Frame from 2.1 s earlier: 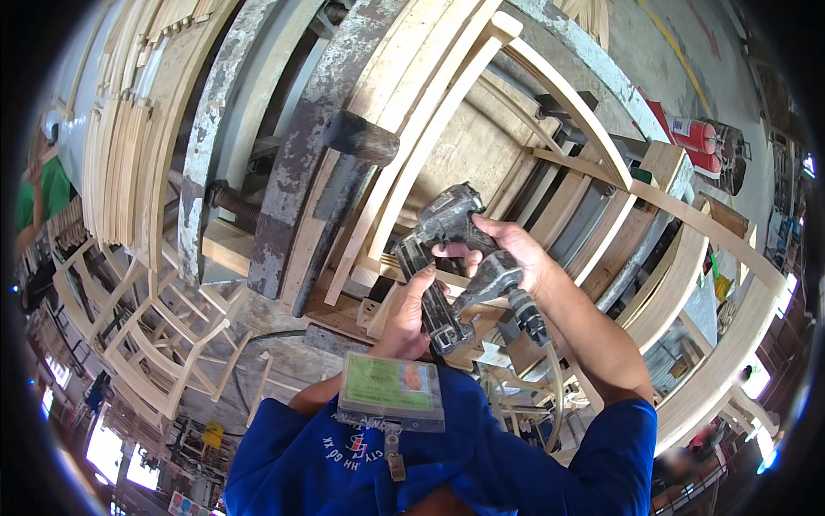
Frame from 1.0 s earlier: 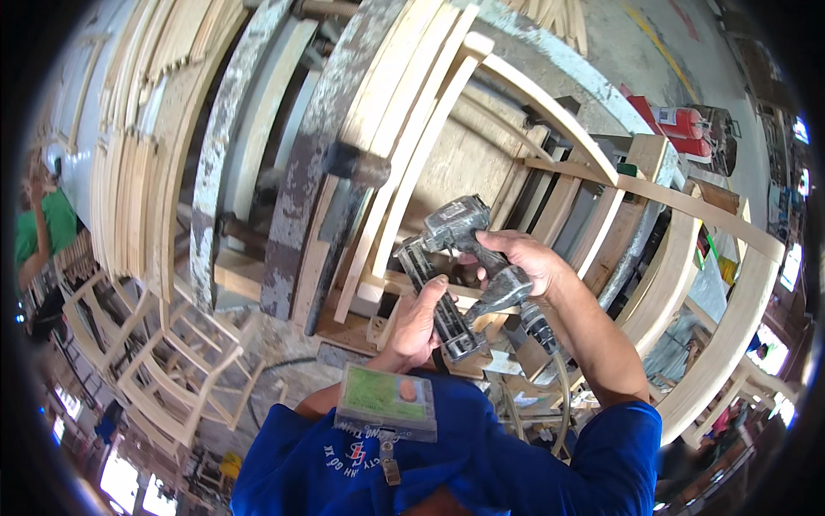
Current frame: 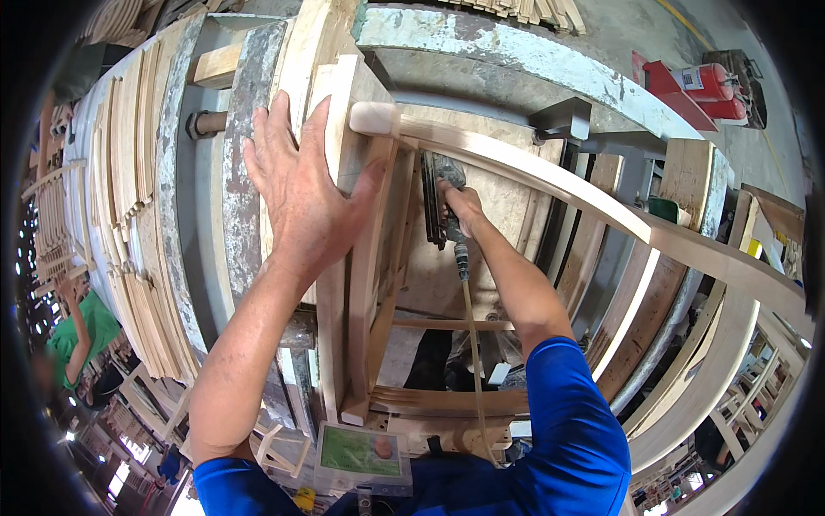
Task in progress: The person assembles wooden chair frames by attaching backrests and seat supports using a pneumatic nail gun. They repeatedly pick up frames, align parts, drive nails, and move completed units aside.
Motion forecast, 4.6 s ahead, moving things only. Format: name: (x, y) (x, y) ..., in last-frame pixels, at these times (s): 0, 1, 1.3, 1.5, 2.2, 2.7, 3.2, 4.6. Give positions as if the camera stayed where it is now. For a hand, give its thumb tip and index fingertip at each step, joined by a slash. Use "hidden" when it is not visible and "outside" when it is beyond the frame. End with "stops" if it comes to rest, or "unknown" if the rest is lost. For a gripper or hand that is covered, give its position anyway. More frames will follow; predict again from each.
gray pneumatic nail gun: (445, 196) (527, 235) (526, 233) (526, 234) (481, 257) (508, 281) (513, 283) (436, 299)
right hand: (437, 180)/(440, 199) (539, 213)/(508, 221) (538, 210)/(507, 217) (538, 209)/(507, 215) (488, 240)/(494, 243) (501, 278)/(503, 273) (521, 288)/(514, 277) (426, 301)/(429, 304)

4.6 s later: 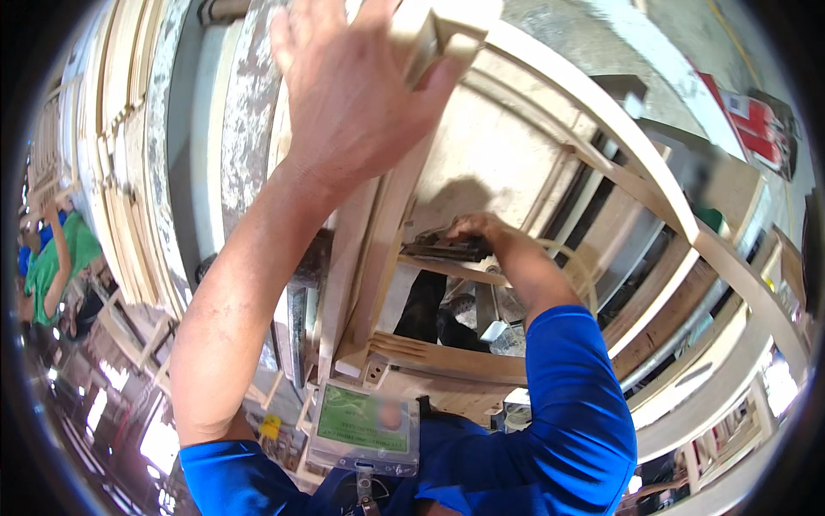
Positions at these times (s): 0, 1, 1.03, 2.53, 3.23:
gray pneumatic nail gun: (447, 244) (500, 498) (512, 504) hidden hidden
light wooden chair frame: (580, 258) (580, 258) (580, 258) (580, 258) (685, 208)
left hand: (444, 57)/outside (483, 263)/(483, 203) (480, 288)/(482, 235) (485, 147)/(487, 95) (629, 68)/(631, 67)
right hand: (437, 245)/(438, 248) (499, 510)/(519, 496) (506, 514)/(526, 501) (558, 363)/(547, 356) (621, 325)/(600, 319)

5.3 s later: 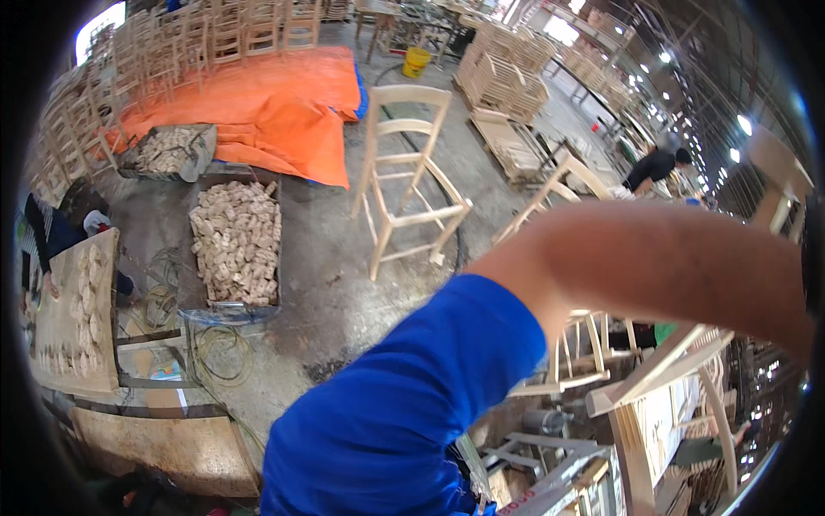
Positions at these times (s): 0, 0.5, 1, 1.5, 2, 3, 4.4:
light wooden chair frame: (683, 374) (525, 146) outside outside outside outside (331, 23)
right hand: outside (667, 212)/(657, 199) (511, 10)/(505, 11) outside outside outside (343, 22)/(345, 24)

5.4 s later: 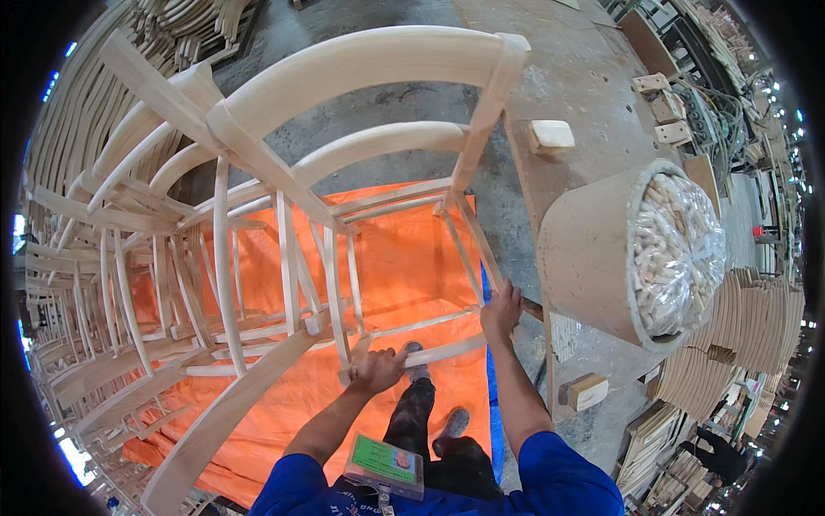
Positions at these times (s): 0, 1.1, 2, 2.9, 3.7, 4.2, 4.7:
left hand: (410, 364)/(401, 356) (505, 510)/(498, 500) outside outside outside outside outside
right hand: (491, 297)/(504, 277) outside outside outside outside outside outside

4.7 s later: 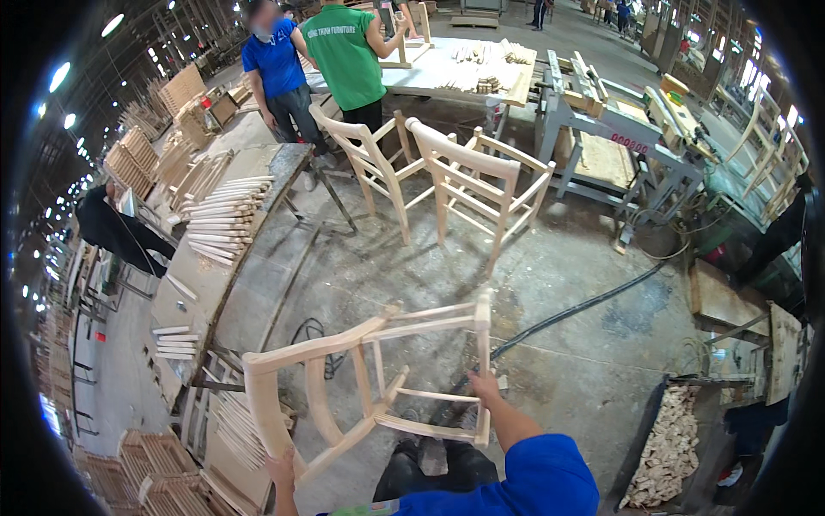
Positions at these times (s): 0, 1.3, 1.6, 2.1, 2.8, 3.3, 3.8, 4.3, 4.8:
light wooden chair frame: (376, 377) (802, 261) (784, 170) (758, 113) (731, 170) (689, 112) (670, 98) (655, 100) (658, 112)
left hand: (291, 435)/(275, 431) (733, 327)/(726, 331) (751, 218)/(751, 227) (716, 109)/(714, 113) (702, 47)/(702, 46) (652, 18)/(651, 19) (629, 15)/(626, 18) (621, 27)/(619, 28) (617, 31)/(617, 33)
right hand: (465, 375)/(479, 369) (772, 372)/(766, 384) (780, 261)/(778, 270) (763, 267)/(760, 262) unknown

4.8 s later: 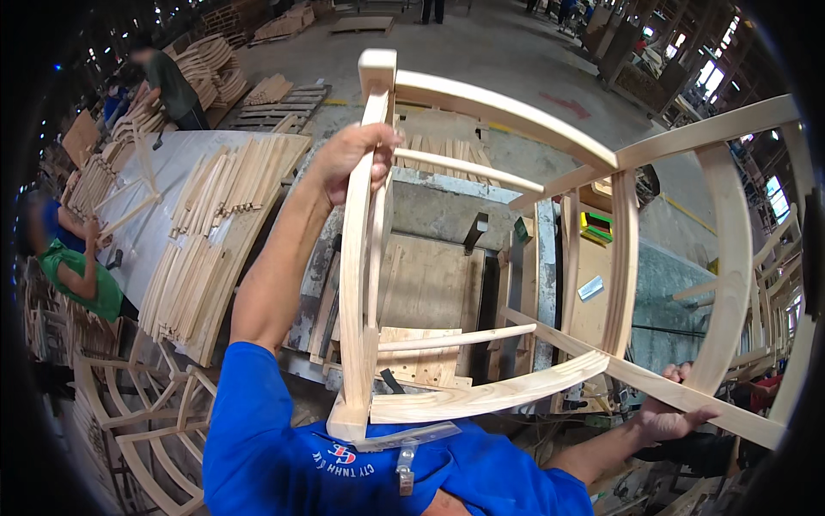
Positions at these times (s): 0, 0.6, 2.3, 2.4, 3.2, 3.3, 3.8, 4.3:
light wooden chair frame: (554, 258) (536, 231) (491, 246) (491, 248) (484, 257) (484, 258) (488, 267) (476, 265)
left hand: (399, 130)/(396, 140) (410, 133)/(401, 136) (418, 291)/(403, 304) (415, 296)/(401, 312) (396, 309)/(388, 313) (396, 310)/(388, 315) (399, 317)/(390, 318) (411, 339)/(404, 323)
right hand: (716, 416)/(709, 360) (692, 356)/(680, 320) (592, 289)/(595, 282) (592, 287)/(595, 282) (583, 308)/(579, 311) (584, 310)/(580, 313) (559, 353)/(580, 353) (591, 395)/(592, 401)

